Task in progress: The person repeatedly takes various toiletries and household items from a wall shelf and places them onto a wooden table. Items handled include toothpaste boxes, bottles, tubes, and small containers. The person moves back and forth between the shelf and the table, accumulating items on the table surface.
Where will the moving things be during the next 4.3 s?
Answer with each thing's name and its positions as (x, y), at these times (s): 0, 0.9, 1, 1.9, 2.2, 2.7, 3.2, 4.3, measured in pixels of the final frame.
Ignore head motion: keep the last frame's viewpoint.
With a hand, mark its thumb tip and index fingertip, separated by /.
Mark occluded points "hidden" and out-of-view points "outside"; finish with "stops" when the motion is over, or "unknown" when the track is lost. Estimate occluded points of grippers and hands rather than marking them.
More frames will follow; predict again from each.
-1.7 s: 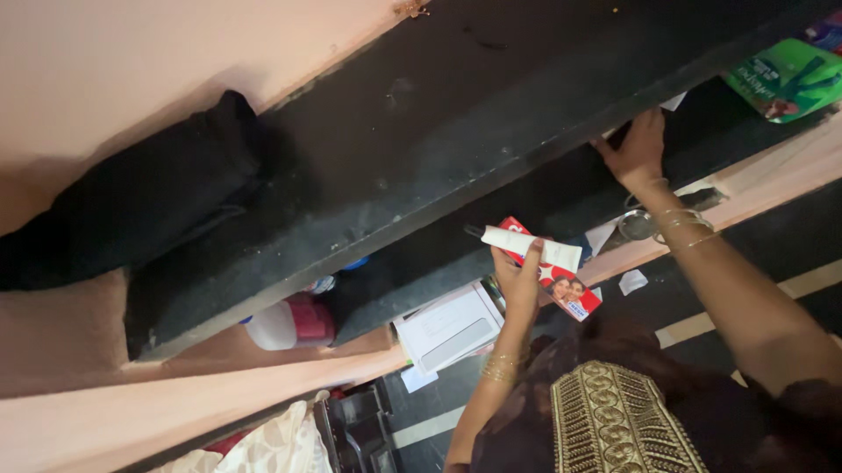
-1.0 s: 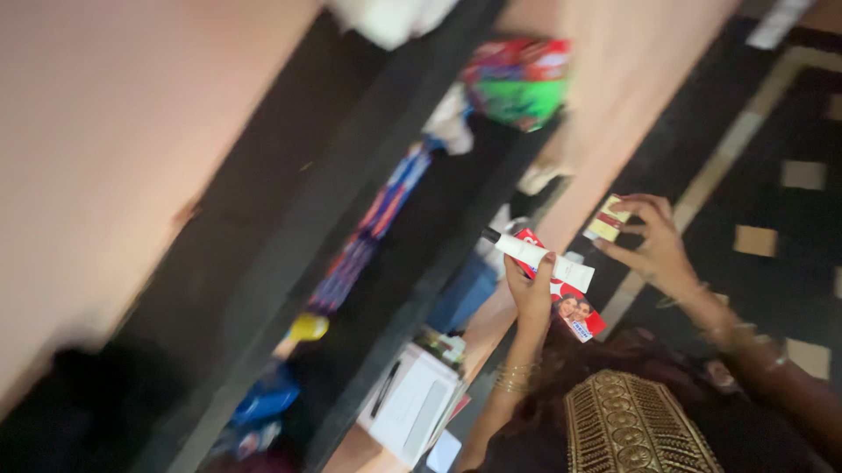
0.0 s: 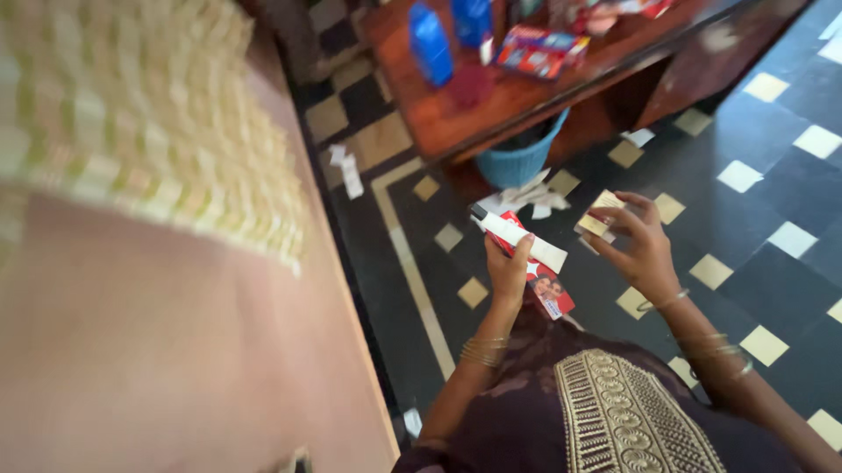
white tube with black cap: (520, 238) (577, 73) (589, 54) outside outside outside outside hidden
red Closeup toothpaste box: (538, 269) (583, 116) (595, 100) (688, 12) (689, 3) outside outside hidden
small yellow and brown box: (600, 215) (692, 58) (706, 48) outside outside outside outside hidden
left hand: (527, 238)/(503, 224) (580, 82)/(558, 76) (593, 64)/(570, 58) outside outside outside outside (507, 164)/(499, 164)
right hand: (588, 238)/(598, 212) (683, 69)/(700, 44) (697, 54)/(711, 28) (715, 6)/outside (710, 11)/outside (707, 9)/outside outside (535, 142)/(529, 136)

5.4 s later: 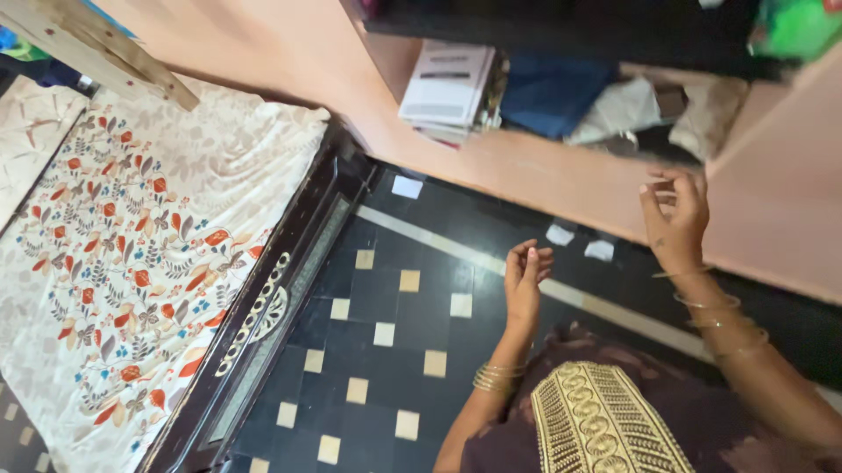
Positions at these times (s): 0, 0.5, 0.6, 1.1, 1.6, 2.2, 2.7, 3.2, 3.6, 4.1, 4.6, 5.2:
yellow can with blue top: hidden outside outside outside outside outside outside (413, 9) (485, 44) (670, 173) outside outside
blue jug with handle: hidden outside outside outside outside outside outside outside (540, 95) (636, 306) outside outside
left hand: (532, 249)/(534, 241) (510, 148)/(516, 144) (504, 120)/(511, 117) (461, 46)/(469, 48) (457, 28)/(450, 23) (431, 8)/(419, 8) (408, 10)/(396, 15) (446, 31)/(436, 30) (509, 76)/(500, 68) (663, 222)/(671, 190) outside outside
right hand: (645, 188)/(655, 176) (540, 60)/(548, 41) (513, 32)/(520, 10) outside outside outside outside outside (546, 82)/(548, 87) (655, 312)/(638, 305) outside outside

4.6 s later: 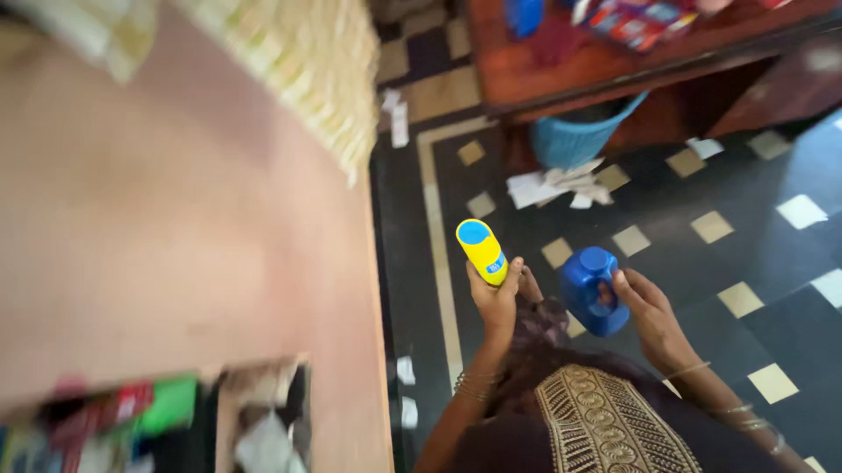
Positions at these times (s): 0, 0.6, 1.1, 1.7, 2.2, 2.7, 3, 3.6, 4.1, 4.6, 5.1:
yellow can with blue top: (483, 251) (554, 86) (652, 36) outside outside outside outside outside hidden hidden hidden
blue jug with handle: (595, 290) (700, 156) (809, 92) outside outside outside outside outside hidden hidden hidden
left hand: (516, 260)/(493, 253) (577, 117)/(553, 108) (663, 75)/(636, 58) (771, 36)/(750, 21) (803, 67)/(821, 23) (787, 93)/(759, 70) (780, 90)/(754, 70) (695, 97)/(670, 91) (484, 189)/(469, 191) (393, 381)/(383, 388) outside
right hand: (618, 273)/(601, 289) (736, 122)/(726, 130) outside outside outside outside outside (692, 105)/(704, 92) (493, 154)/(491, 148) (365, 345)/(359, 344) outside

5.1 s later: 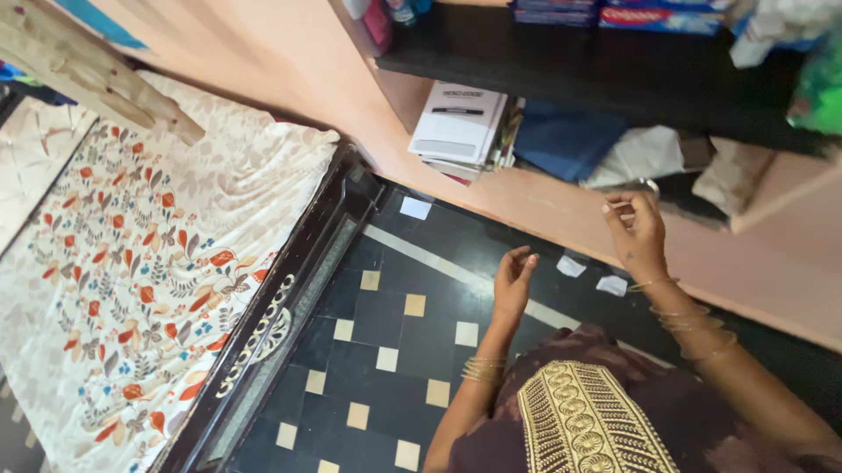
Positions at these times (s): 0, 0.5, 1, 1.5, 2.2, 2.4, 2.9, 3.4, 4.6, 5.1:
red and blue snack packet: hidden outside hidden hidden (525, 29) (537, 54) (662, 209) outside outside outside
red and blue snack packet: hidden outside hidden hidden (513, 38) (524, 58) (631, 184) outside outside hidden
left hand: (533, 261)/(529, 251) (501, 154)/(500, 150) (493, 59)/(496, 57) (499, 57)/(504, 57) (515, 53)/(528, 63) (523, 64)/(535, 71) (632, 175)/(646, 196) outside outside unknown
right hand: (606, 208)/(611, 202) (546, 64)/(563, 42) (543, 13)/outside (544, 5)/outside (512, 55)/(542, 54) (523, 72)/(548, 74) (651, 210)/(649, 218) outside outside outside

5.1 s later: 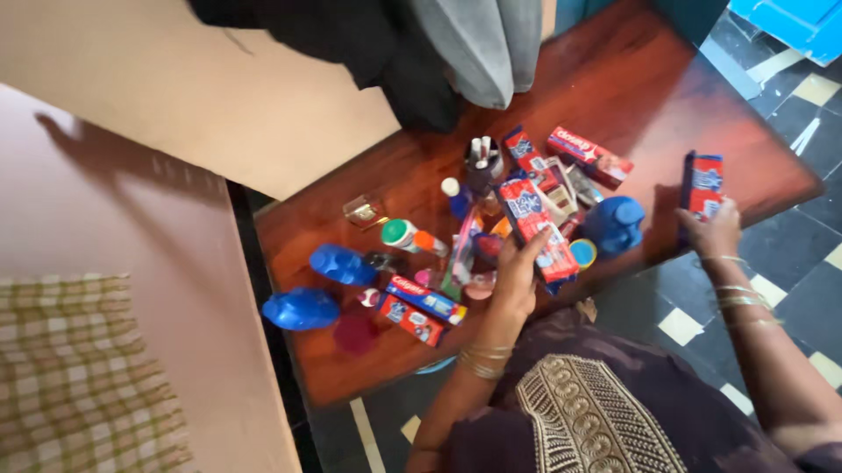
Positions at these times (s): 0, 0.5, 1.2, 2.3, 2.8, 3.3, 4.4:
red and blue snack packet: (704, 194) (693, 125) (717, 127) hidden hidden hidden hidden
red and blue snack packet: (538, 233) (595, 133) (655, 71) (614, 85) hidden hidden hidden
left hand: (545, 230)/(541, 218) (604, 133)/(600, 129) (628, 94)/(629, 95) (506, 224)/(507, 218) (399, 456)/(401, 435) outside outside
right hand: (673, 204)/(719, 192) (678, 150)/(713, 125) (654, 98)/(670, 69) (618, 97)/(617, 92) (464, 414)/(454, 418) outside outside

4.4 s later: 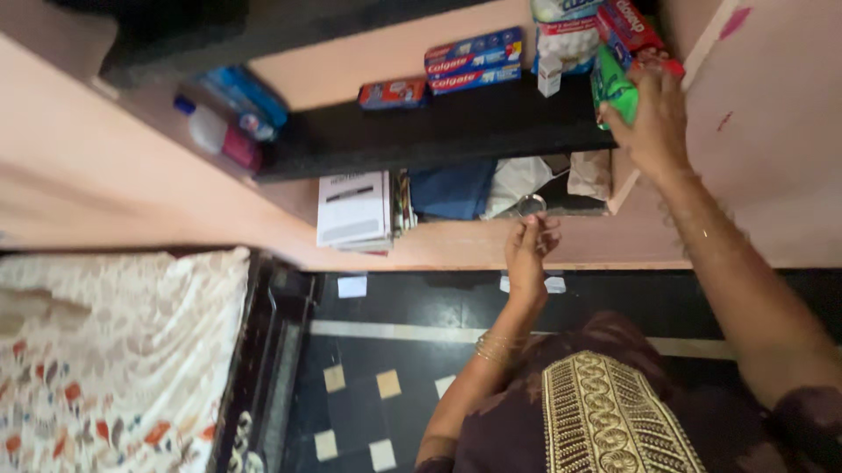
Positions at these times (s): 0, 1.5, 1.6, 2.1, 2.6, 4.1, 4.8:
green soft pack: (613, 89) (586, 92) (581, 93) (581, 136) (802, 413) outside outside
red and blue Closeup toothpaste box: (637, 33) (682, 85) (694, 97) (818, 222) outside hidden hidden
left hand: (531, 222)/(546, 220) (610, 76)/(567, 52) (606, 70)/(564, 61) (598, 139)/(578, 138) (832, 437)/(808, 405) unknown
right hand: (607, 111)/(632, 85) (666, 144)/(699, 125) (676, 155)/(712, 137) (772, 272)/(820, 261) outside unknown

